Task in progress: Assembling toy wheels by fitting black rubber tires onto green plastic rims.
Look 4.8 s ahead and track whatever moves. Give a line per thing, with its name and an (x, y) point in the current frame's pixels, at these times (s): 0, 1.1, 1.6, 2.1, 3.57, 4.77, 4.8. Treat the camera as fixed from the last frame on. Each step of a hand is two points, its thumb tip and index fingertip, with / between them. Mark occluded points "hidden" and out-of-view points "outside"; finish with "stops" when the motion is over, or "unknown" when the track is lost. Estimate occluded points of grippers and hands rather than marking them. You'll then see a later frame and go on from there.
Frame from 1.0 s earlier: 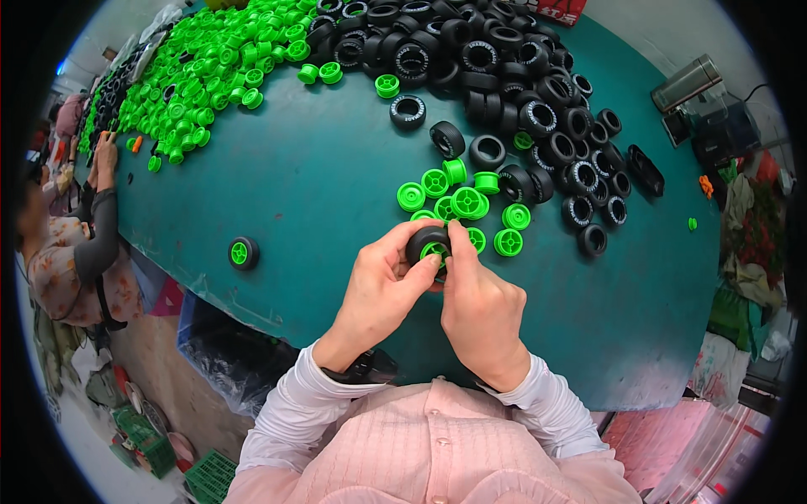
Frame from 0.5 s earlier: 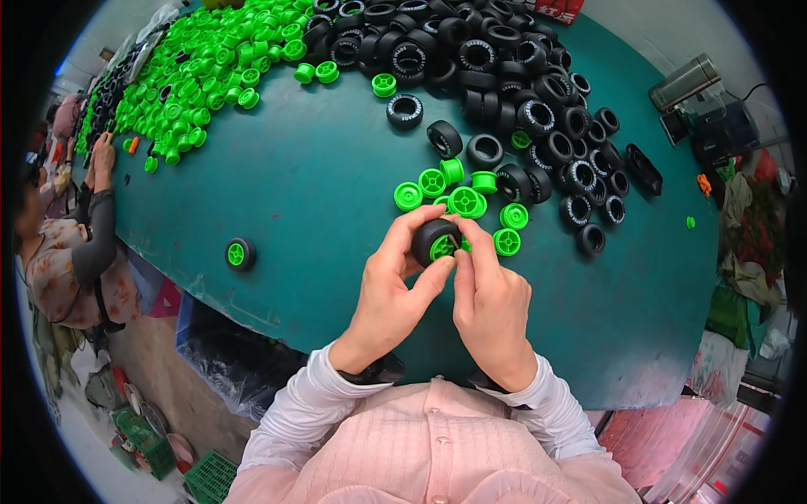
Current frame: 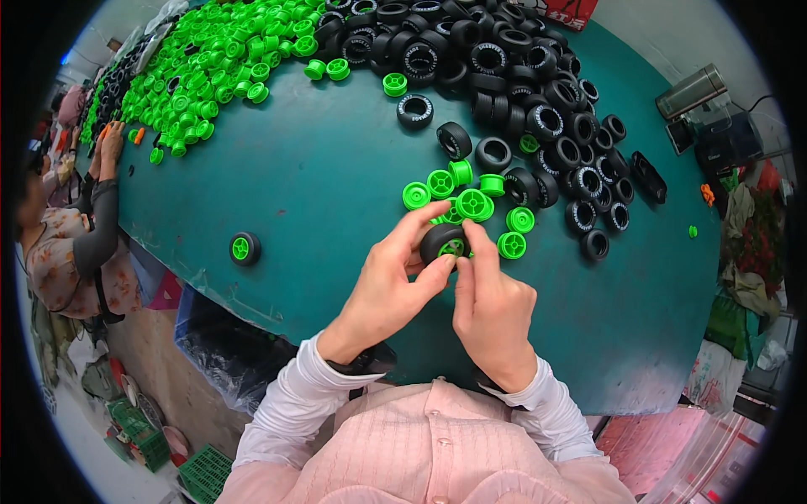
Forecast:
small yellow-handled screwdriver: hidden (484, 264) (491, 261) (489, 269) (493, 264) (470, 268) (465, 270)
left hand: (447, 261)/(450, 213) (434, 246)/(434, 227) (436, 245)/(442, 227) (434, 249)/(435, 222) (447, 246)/(443, 225) (426, 245)/(429, 239) (425, 245)/(427, 238)
right hand: (460, 264)/(469, 222) (444, 261)/(457, 248) (454, 260)/(459, 243) (451, 260)/(454, 245) (454, 262)/(459, 241) (442, 256)/(454, 237) (438, 255)/(450, 239)

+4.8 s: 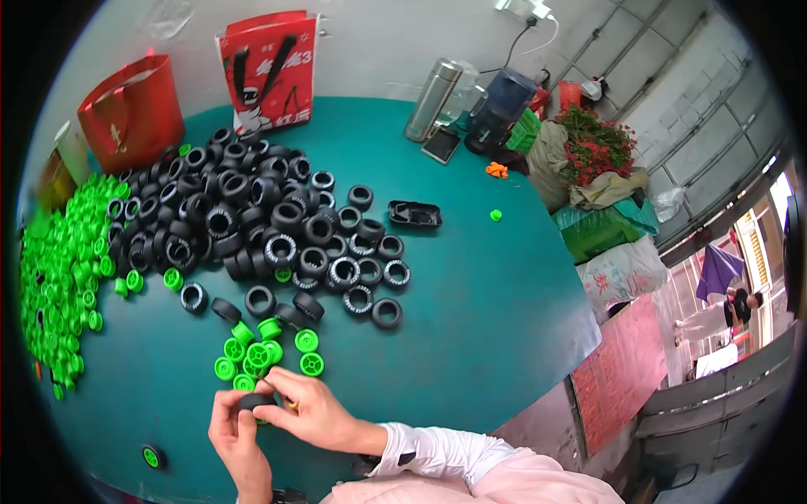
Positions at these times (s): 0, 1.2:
black toy tire with green rim: (255, 406) (292, 394)
left hand: (246, 405)/(247, 398) (282, 403)/(285, 378)
right hand: (261, 406)/(264, 388) (287, 402)/(292, 384)

